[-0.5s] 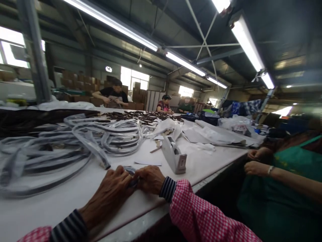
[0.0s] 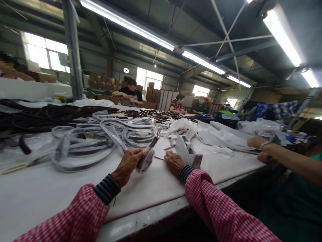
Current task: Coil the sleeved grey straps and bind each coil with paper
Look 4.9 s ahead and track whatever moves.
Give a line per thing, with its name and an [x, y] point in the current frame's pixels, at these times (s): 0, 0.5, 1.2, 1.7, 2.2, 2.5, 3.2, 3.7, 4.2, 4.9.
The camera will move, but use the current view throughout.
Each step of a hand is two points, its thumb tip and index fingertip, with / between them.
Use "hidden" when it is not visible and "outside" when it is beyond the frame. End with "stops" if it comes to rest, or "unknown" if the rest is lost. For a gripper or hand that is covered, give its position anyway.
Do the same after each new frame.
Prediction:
coiled grey strap in clear sleeve: [146, 159] [150, 162] [147, 162] [148, 161] [149, 161] [150, 162] [153, 162] [154, 171] [153, 169] [151, 167]
narrow paper strip: [159, 159] [163, 159] [166, 151] [157, 166] [159, 164] [156, 160] [150, 154] [153, 165] hidden hidden
left hand: [151, 152]/[148, 160] [149, 153]/[152, 156] [147, 153]/[150, 153] [147, 153]/[149, 155] [149, 153]/[150, 156] [150, 154]/[152, 158] [155, 162]/[151, 167] [155, 173]/[152, 179] [155, 174]/[153, 165] [156, 176]/[156, 178]
right hand: [167, 160]/[165, 164] [168, 158]/[167, 162] [170, 156]/[171, 160] [164, 170]/[166, 172] [164, 170]/[165, 171] [156, 163]/[160, 166] [159, 170]/[154, 172] [156, 177]/[156, 182] [155, 174]/[156, 171] [154, 174]/[155, 173]

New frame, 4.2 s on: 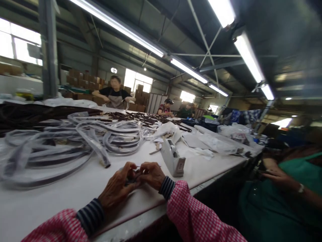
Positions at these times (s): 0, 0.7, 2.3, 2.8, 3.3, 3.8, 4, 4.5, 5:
coiled grey strap in clear sleeve: [135, 175] [134, 173] [133, 174] [134, 176] [134, 169] [133, 169] [132, 167] [130, 166] [129, 167]
narrow paper strip: hidden hidden [134, 181] [136, 181] [137, 171] [136, 169] [136, 168] [134, 165] [134, 166]
left hand: [137, 181]/[135, 171] [138, 182]/[138, 184] unknown
right hand: [137, 180]/[138, 177] [136, 180]/[137, 179] [141, 191]/[137, 182] [166, 168]/[163, 162] [181, 155]/[182, 157] [183, 153]/[185, 156] [183, 160]/[186, 164] [180, 171]/[185, 175] [135, 164]/[141, 170]

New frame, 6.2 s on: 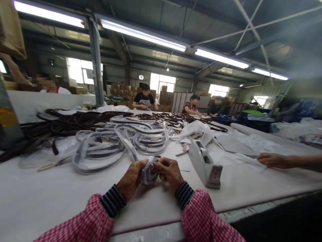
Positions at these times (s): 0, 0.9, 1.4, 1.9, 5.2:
coiled grey strap in clear sleeve: [149, 171] [145, 206] hidden hidden hidden
long sleeved grey strap with metal clasp: [123, 136] [123, 136] [123, 136] [123, 136] outside
left hand: [152, 160]/[155, 166] [154, 184]/[147, 193] unknown
right hand: [155, 162]/[159, 168] [152, 183]/[149, 186] [133, 213]/[139, 202] [138, 203]/[142, 203] outside

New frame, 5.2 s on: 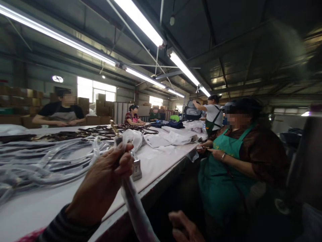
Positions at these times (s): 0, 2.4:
long sleeved grey strap with metal clasp: [130, 192] outside
left hand: [127, 148]/[132, 146] outside

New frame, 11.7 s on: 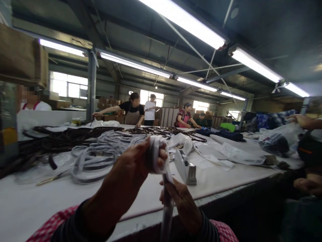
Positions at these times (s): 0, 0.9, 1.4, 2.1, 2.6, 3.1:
long sleeved grey strap with metal clasp: [158, 156] [161, 218] [153, 193] [147, 189] [151, 190] [140, 179]
left hand: [158, 141]/[166, 151] [156, 235]/[149, 232] [152, 178]/[153, 185] [146, 169]/[141, 191] [149, 173]/[151, 185] unknown
right hand: [166, 182]/[159, 190] [169, 223]/[164, 221] [170, 184]/[156, 182] [147, 190]/[151, 186] [152, 187]/[156, 188] [146, 182]/[144, 179]

